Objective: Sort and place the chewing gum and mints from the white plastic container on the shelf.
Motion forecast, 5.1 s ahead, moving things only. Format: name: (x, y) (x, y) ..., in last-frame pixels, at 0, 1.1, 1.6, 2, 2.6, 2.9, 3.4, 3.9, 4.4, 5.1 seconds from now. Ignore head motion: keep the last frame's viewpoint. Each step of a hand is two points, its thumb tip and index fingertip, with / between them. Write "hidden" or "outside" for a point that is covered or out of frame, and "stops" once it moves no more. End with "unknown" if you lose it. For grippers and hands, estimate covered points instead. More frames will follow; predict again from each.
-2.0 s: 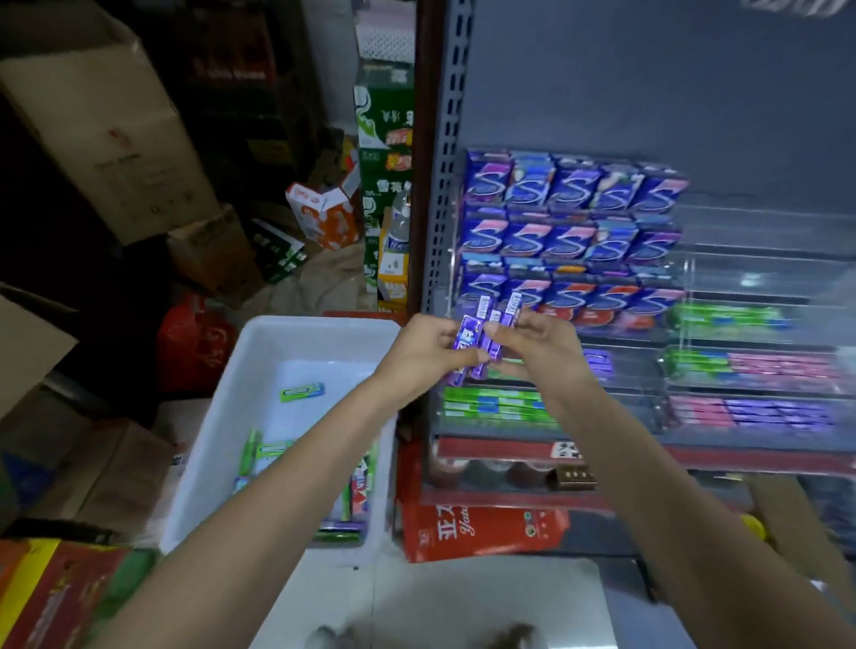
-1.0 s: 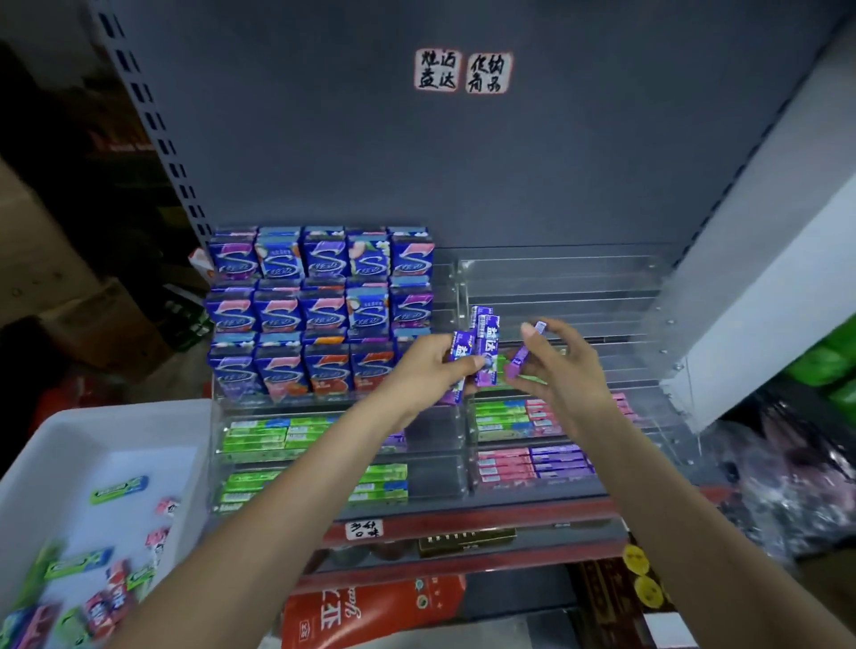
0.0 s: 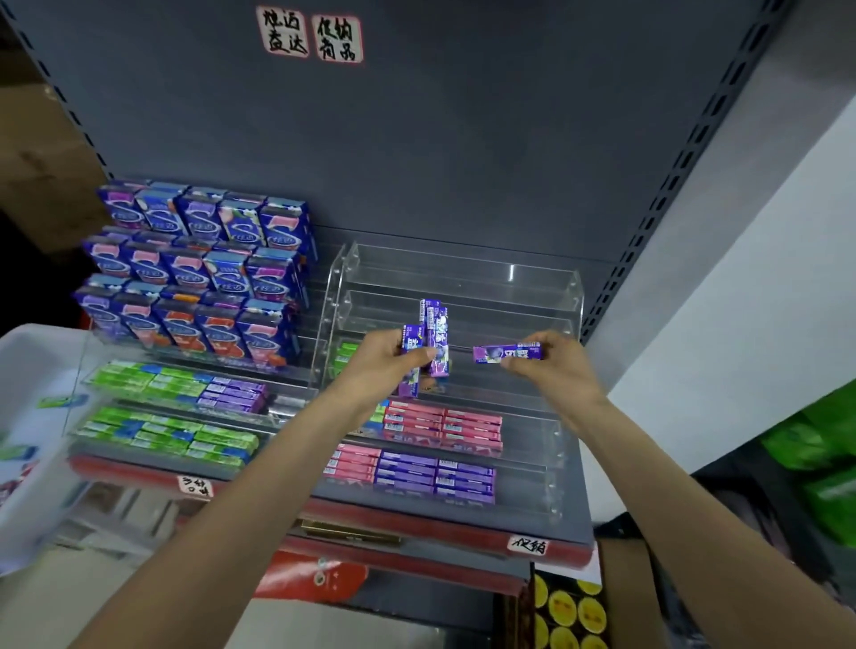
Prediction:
purple gum pack: (507, 353) (474, 390) stops
purple gum pack: (439, 341) (423, 349) (467, 363) (504, 360) (467, 382) (467, 383) (479, 385) stops
purple gum pack: (428, 321) (413, 329) (460, 340) (441, 338) (419, 346) (424, 346) (455, 349) (481, 354) (467, 374) (482, 376)
purple gum pack: (411, 359) (396, 367) (435, 374) (416, 357) (396, 363) (401, 363) (427, 369) (411, 371) (410, 373) (443, 359)
left hand: (436, 350)/(438, 355) (417, 359)/(420, 361) (464, 376)/(465, 377) (442, 353)/(446, 354) (421, 359)/(422, 362) (426, 358)/(427, 361) (454, 363)/(460, 364) (421, 351)/(436, 356) (415, 359)/(414, 348) (427, 349)/(427, 345)
right hand: (498, 362)/(514, 348) (488, 372)/(472, 370) (470, 352)/(469, 333) (501, 345)/(493, 323) (471, 375)/(465, 366) (473, 372)/(465, 369) (460, 351)/(454, 344) (494, 351)/(489, 331) (483, 366)/(472, 363) (488, 366)/(481, 357)

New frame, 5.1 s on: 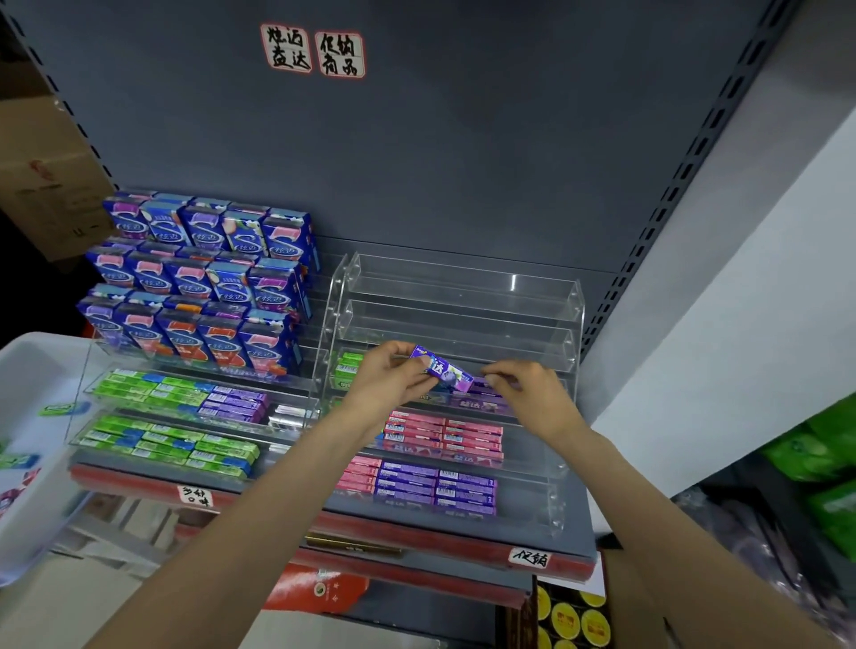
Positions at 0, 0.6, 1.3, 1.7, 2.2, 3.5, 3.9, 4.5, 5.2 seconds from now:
purple gum pack: (443, 369) (518, 373) (487, 379) (478, 376) stops
green and blue gum pack: (64, 408) (64, 408) (64, 408) (64, 408) (64, 408) (64, 408) (80, 415) (66, 436) (16, 441)
green and blue gum pack: (16, 460) (16, 460) (16, 460) (16, 460) (16, 460) (16, 460) (21, 446) (53, 443) (9, 445)
green gum pack: hidden hidden hidden hidden hidden hidden hidden (36, 422) outside
left hand: (427, 359)/(427, 355) (456, 396)/(471, 359) (448, 391)/(468, 362) (445, 389)/(449, 356) (412, 382)/(418, 351) outside/(16, 430) (8, 430)/(27, 415) (13, 448)/(34, 415) (1, 433)/(16, 433)
right hand: (488, 376)/(482, 366) (533, 374)/(528, 365) (514, 380)/(512, 373) (483, 392)/(501, 369) (428, 380)/(430, 365) (35, 444)/(59, 404) (70, 429)/(86, 413) (53, 440)/(72, 430) (10, 444)/(30, 437)

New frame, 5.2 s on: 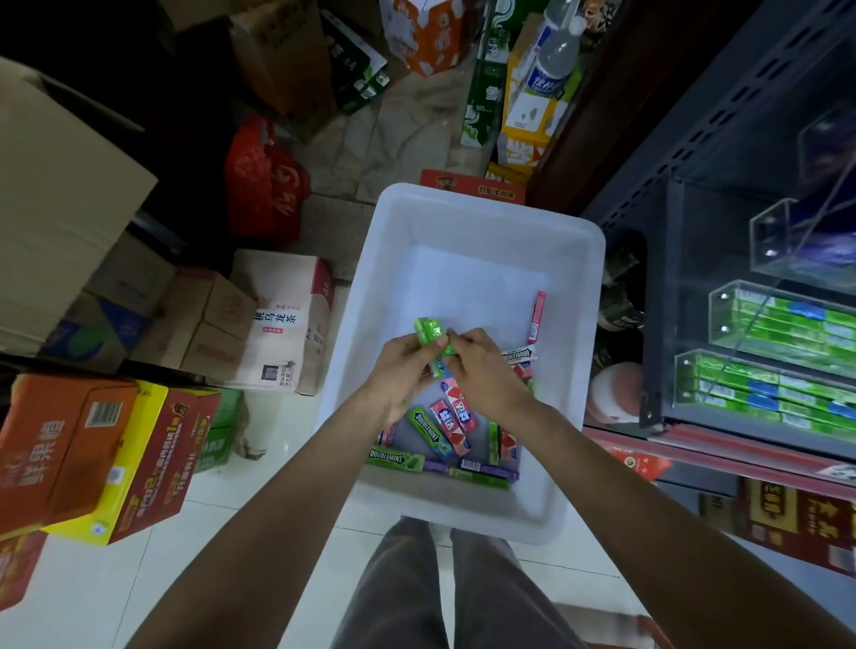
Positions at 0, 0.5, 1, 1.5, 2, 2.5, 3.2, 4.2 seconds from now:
green Doublemint gum pack: (477, 394) (474, 394) (485, 337) outside outside outside outside outside
green and blue gum pack: (436, 345) (426, 372) (438, 342) outside outside outside outside outside
green and blue gum pack: (431, 351) (415, 379) (423, 346) (855, 312) outside outside outside outside
green gum pack: (424, 333) (403, 363) (407, 330) (835, 274) outside outside outside outside
left hand: (445, 343)/(454, 341) (428, 365)/(429, 370) (435, 333)/(441, 333) outside outside outside outside outside
right hand: (448, 354)/(443, 340) (481, 398)/(468, 377) (490, 318)/(498, 312) outside outside outside outside outside

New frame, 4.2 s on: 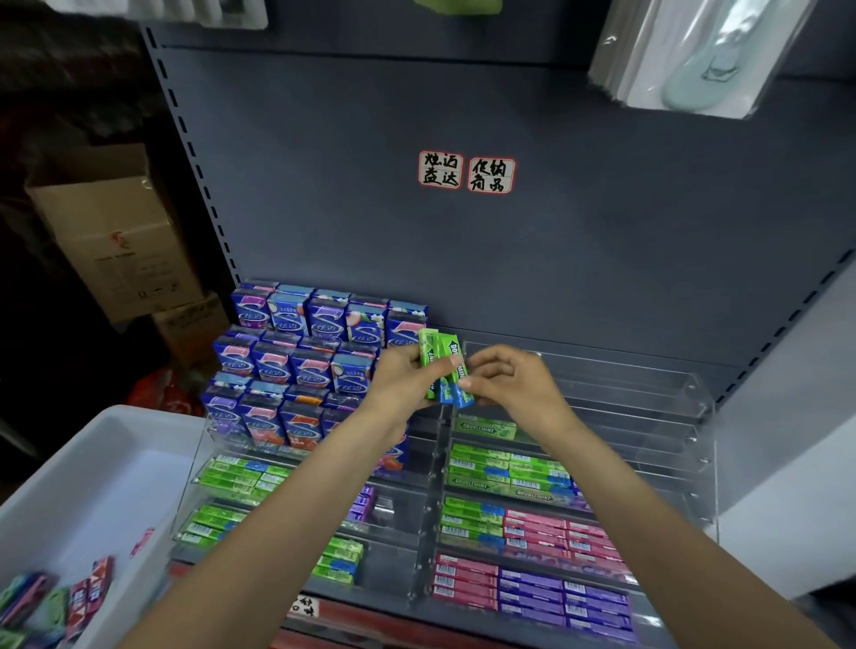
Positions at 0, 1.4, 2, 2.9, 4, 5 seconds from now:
green and blue gum pack: (456, 371) (474, 419) (485, 419) stops
green and blue gum pack: (445, 371) (446, 375) (463, 366) (478, 409) (491, 411) (491, 411)
green gum pack: (429, 361) (429, 369) (442, 363) (442, 374) (531, 382) (484, 402)
left hand: (460, 357)/(459, 356) (448, 369)/(454, 363) (465, 366)/(467, 354) (446, 370)/(449, 360) (489, 391)/(485, 361) (453, 419)/(453, 355)
right hand: (456, 381)/(463, 366) (480, 411)/(477, 407) (464, 387)/(460, 370) (501, 407)/(490, 402) (543, 382)/(551, 371) (501, 430)/(507, 398)

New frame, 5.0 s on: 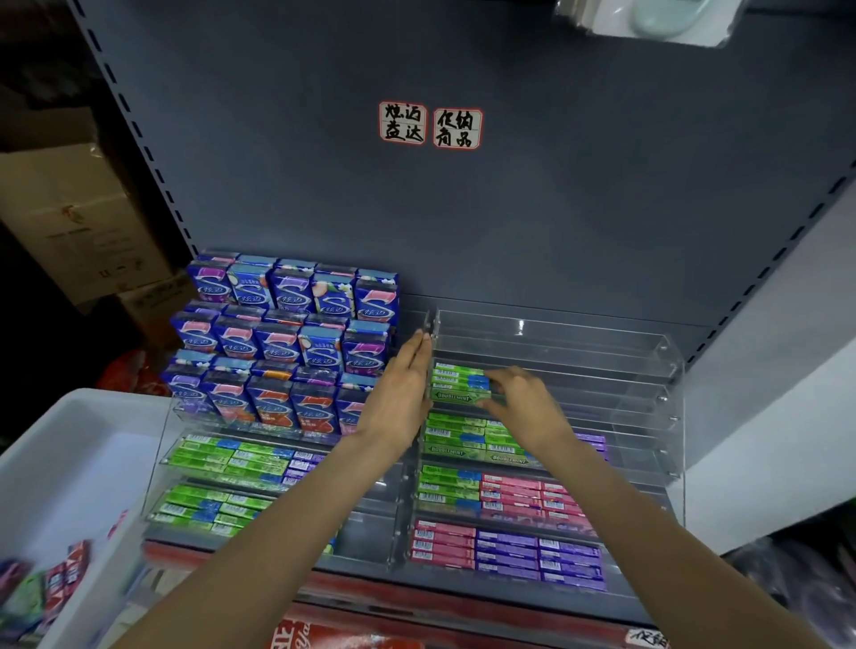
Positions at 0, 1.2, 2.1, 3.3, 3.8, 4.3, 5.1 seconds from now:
pink gum pack: hidden (181, 468) (181, 468) (181, 468) (189, 455) (170, 451) (6, 438)
pink gum pack: hidden hidden hidden (124, 497) (148, 481) (159, 469) (15, 413)
pink gum pack: (76, 562) (76, 562) (91, 527) (99, 523) (112, 492) (114, 474) (10, 419)
pink gum pack: (56, 585) (56, 585) (74, 543) (90, 533) (108, 483) (106, 461) outside
left hand: (427, 389)/(425, 323) outside (65, 547)/(84, 495) (83, 532)/(93, 515) (104, 492)/(98, 491) (120, 467)/(110, 471) (11, 412)/(22, 411)
right hand: (476, 398)/(482, 365) (27, 524)/(30, 519) (110, 519)/(119, 486) (125, 504)/(131, 502) (154, 495)/(163, 476) (162, 472)/(175, 466) (17, 433)/outside

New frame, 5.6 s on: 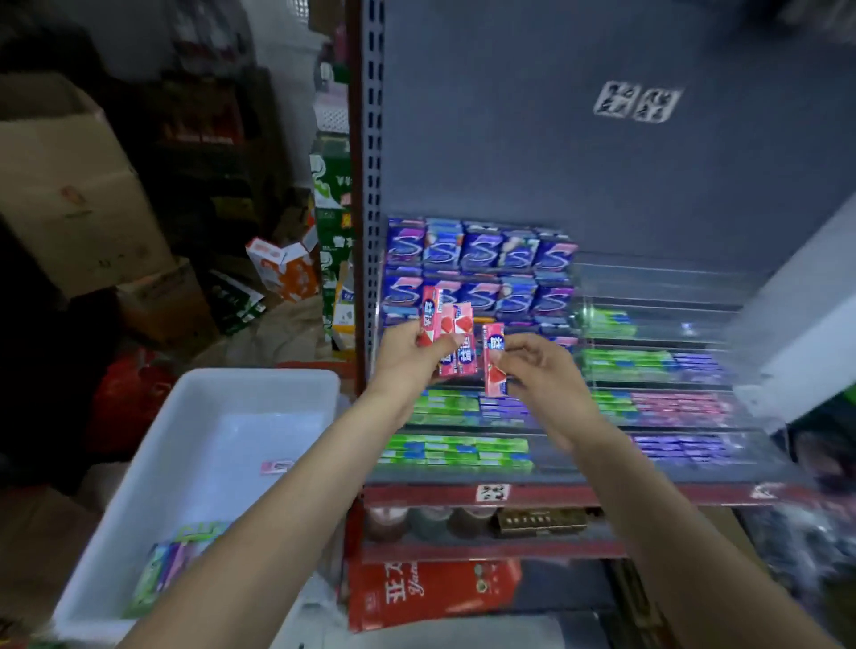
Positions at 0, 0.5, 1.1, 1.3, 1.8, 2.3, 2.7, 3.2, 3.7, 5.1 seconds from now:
pink gum pack: (495, 359) (678, 322) (705, 294) (691, 298) (656, 330) (655, 329) (667, 330) stops
pink gum pack: (464, 339) (627, 309) (659, 281) (657, 279) (645, 291) (646, 285) (672, 292) (662, 310) (641, 326) (649, 327)
pink gum pack: (447, 340) (615, 310) (649, 281) (649, 280) (640, 292) (640, 286) (665, 289) (646, 286) (634, 291) (648, 316)
pink gum pack: (431, 314) (602, 284) (640, 257) (637, 258) (628, 271) (628, 265) (658, 267) (634, 267) (623, 271) (638, 271)
left hand: (462, 335)/(459, 335) (625, 304)/(630, 301) (661, 275)/(664, 267) (658, 274)/(661, 267) (646, 285)/(649, 283) (650, 278)/(644, 274) (683, 282)/(672, 278) (658, 278)/(644, 267) (644, 282)/(632, 272) (642, 278)/(640, 264)
right hand: (487, 350)/(495, 353) (686, 324)/(674, 290) (708, 288)/(703, 277) (691, 298)/(680, 286) (653, 324)/(638, 322) (651, 329)/(633, 317) (688, 267)/(674, 246) (687, 305)/(676, 298) (659, 318)/(640, 318) (668, 314)/(655, 308)

